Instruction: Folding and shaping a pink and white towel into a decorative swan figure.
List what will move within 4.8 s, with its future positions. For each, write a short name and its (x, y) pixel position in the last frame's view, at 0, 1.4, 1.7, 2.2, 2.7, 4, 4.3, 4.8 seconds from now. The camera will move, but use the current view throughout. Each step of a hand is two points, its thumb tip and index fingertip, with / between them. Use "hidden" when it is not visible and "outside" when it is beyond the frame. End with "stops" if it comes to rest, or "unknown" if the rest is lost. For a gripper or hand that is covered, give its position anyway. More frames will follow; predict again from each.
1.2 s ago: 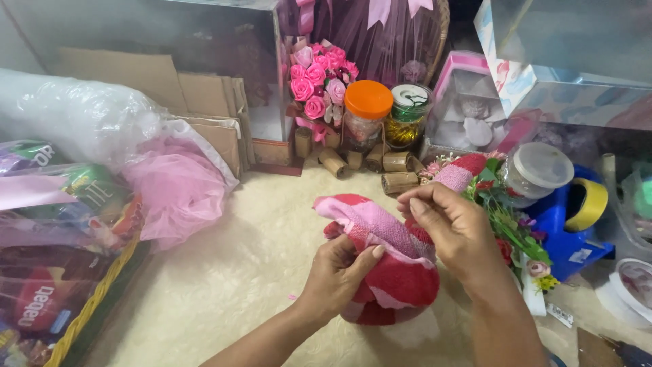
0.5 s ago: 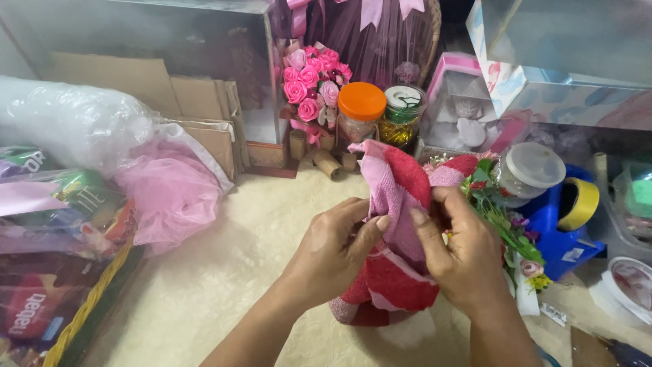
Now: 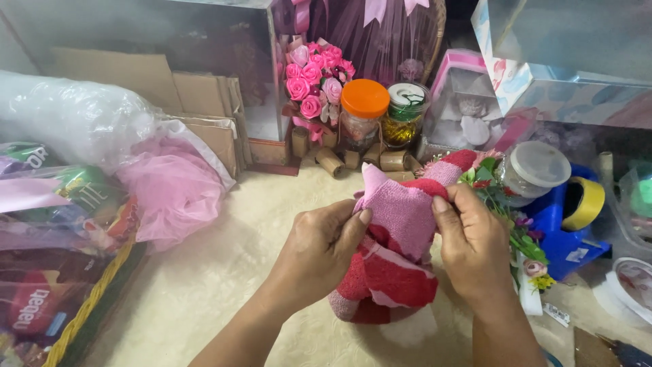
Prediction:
left hand: (367, 214)/(339, 245) (384, 239)/(385, 214) (382, 266)/(406, 217) (367, 261)/(391, 225) (386, 288)/(385, 240) (414, 280)/(393, 200) (406, 264)/(390, 202) (416, 255)/(381, 207)
right hand: (438, 202)/(437, 218) (426, 271)/(431, 270) (433, 268)/(433, 267) (444, 270)/(442, 262) (435, 268)/(432, 269) (413, 270)/(409, 269) (396, 277)/(392, 280) (413, 256)/(420, 225)

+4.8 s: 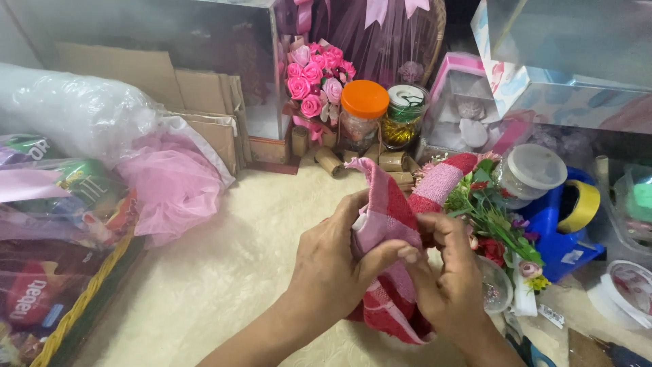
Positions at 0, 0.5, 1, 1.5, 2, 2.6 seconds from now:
pink and red striped towel: (392, 250) (402, 256) (413, 263) (417, 266) (401, 257) (392, 252)
left hand: (409, 248)/(377, 202) (395, 245)/(394, 212) (406, 266)/(404, 257) (398, 286)/(434, 268) (371, 272)/(408, 234) (373, 261)/(382, 222)
right hand: (408, 251)/(415, 221) (426, 232)/(421, 224) (425, 245)/(437, 200) (449, 246)/(449, 211) (454, 261)/(446, 252) (422, 293)/(426, 290)

